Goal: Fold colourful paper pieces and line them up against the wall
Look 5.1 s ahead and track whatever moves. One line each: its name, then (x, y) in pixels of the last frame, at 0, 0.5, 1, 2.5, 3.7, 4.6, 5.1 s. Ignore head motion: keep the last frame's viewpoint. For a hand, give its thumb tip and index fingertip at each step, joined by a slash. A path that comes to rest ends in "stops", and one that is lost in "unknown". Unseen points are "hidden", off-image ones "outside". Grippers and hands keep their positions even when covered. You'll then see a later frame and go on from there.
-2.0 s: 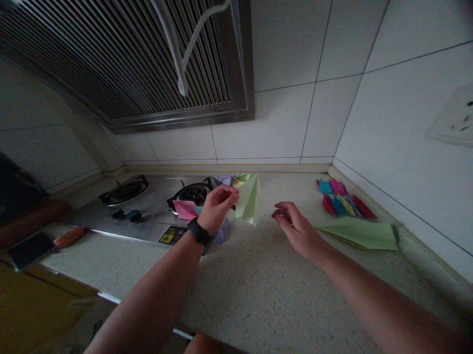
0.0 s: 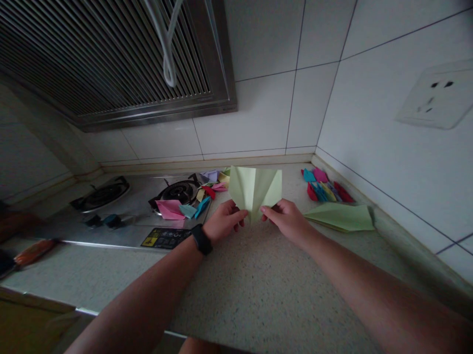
light green paper airplane: (255, 191) (257, 189) (263, 187) (261, 187) (261, 187) (262, 185) (268, 184)
left hand: (250, 212)/(248, 211) (252, 212)/(252, 210) (254, 216)/(252, 220) (255, 216)/(252, 221) (255, 217)/(253, 221) (251, 211)/(247, 215) (252, 214)/(249, 213)

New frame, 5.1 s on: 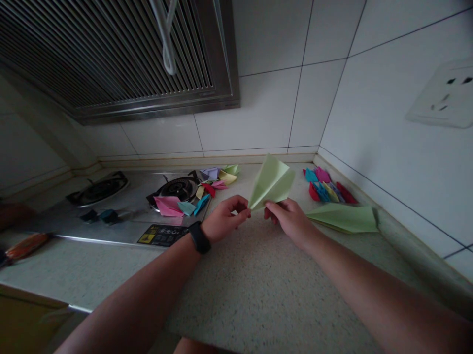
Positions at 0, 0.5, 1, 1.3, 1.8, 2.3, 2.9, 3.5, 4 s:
light green paper airplane: (271, 182) (290, 218) (286, 229) (282, 207) (273, 180) (268, 179) (269, 185) (262, 186) (273, 190)
left hand: (253, 212)/(249, 212) (245, 210)/(249, 208) (243, 206)/(245, 203) (245, 205)/(243, 203) (252, 210)/(247, 209) (254, 211)/(250, 214) (251, 208)/(250, 215) (247, 207)/(245, 213) (255, 214)/(253, 221)

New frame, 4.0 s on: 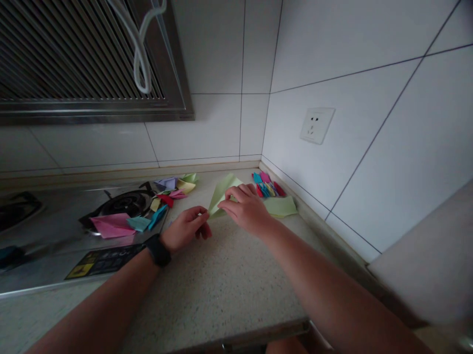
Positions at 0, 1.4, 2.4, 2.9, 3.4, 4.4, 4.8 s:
light green paper airplane: (224, 191) (271, 209) (268, 212) (276, 211) stops
blue paper boat: (157, 216) (157, 216) (157, 216) (159, 213) (161, 210) (219, 218) (220, 218)
left hand: (211, 214)/(210, 222) (216, 222)/(220, 226) (218, 229)/(222, 233) (174, 209)/(174, 207) (159, 215)/(159, 210) (212, 223)/(214, 218) (211, 221)/(214, 220)
right hand: (224, 208)/(221, 208) (270, 197)/(268, 197) (268, 206)/(266, 206) (256, 195)/(252, 197) (249, 201)/(244, 205) (220, 222)/(218, 221) (220, 221)/(218, 221)

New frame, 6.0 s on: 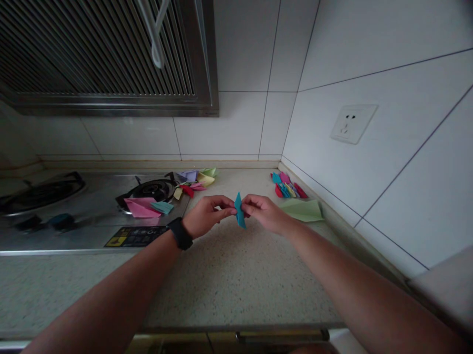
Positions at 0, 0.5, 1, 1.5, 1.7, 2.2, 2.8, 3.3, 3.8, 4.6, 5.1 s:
blue paper boat: (239, 210) (241, 211) (241, 210) (240, 210) (240, 212) (241, 213) (238, 209) (237, 209) (229, 198) (224, 190) (258, 178)
left hand: (238, 211)/(237, 210) (240, 212)/(238, 212) (239, 213)/(237, 210) (239, 217)/(241, 221) (240, 221)/(242, 225) (243, 221)/(242, 227) (235, 214)/(235, 221) (235, 211)/(231, 222) (229, 200)/(227, 211) (222, 192)/(223, 208) (234, 221)/(236, 225)
right hand: (241, 207)/(241, 210) (241, 206)/(241, 212) (240, 205)/(241, 211) (239, 205)/(240, 212) (238, 208)/(238, 215) (240, 208)/(240, 214) (239, 206)/(241, 210) (239, 208)/(240, 208) (244, 213)/(244, 211) (245, 214)/(234, 206) (259, 204)/(257, 190)

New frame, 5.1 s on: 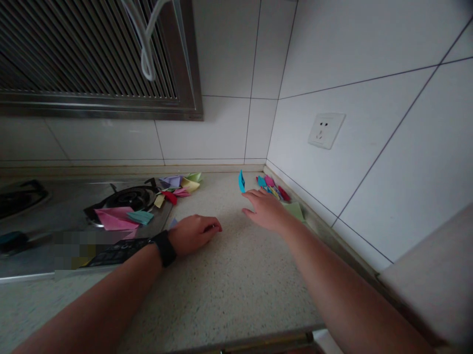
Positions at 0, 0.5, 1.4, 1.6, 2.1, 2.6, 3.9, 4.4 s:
blue paper boat: (242, 183) (260, 186) (259, 188) (258, 187) (258, 189) stops
left hand: (218, 227)/(220, 231) (219, 235)/(222, 239) (219, 236)/(222, 239) (218, 236)/(221, 239) (219, 237)/(221, 238) (226, 247)/(226, 247) (182, 212)/(180, 203) (169, 210)/(178, 197)
right hand: (244, 209)/(242, 195) (257, 206)/(262, 200) (254, 205)/(262, 205) (254, 204)/(261, 202) (247, 205)/(246, 199) (229, 225)/(226, 223) stops

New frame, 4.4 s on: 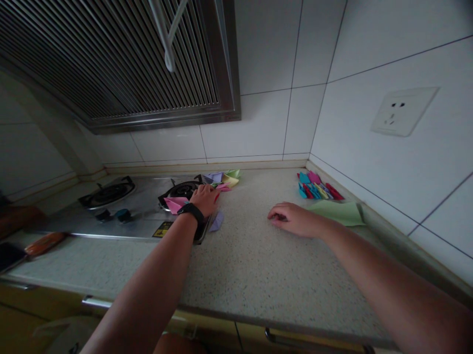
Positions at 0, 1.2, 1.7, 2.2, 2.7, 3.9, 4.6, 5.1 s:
red paper boat: hidden (257, 210) (262, 205) stops
left hand: (215, 202)/(221, 192) (260, 217)/(265, 207) (258, 214)/(261, 204) (257, 206)/(257, 211) (259, 210)/(257, 213) (255, 204)/(256, 208) (255, 206)/(255, 206) (254, 208)/(256, 209)
right hand: (273, 222)/(269, 220) (271, 209)/(265, 203) (272, 203)/(270, 202) (273, 204)/(269, 201) (271, 205)/(268, 203) (271, 204)/(269, 203) (270, 204)/(267, 204) (270, 206)/(266, 205)

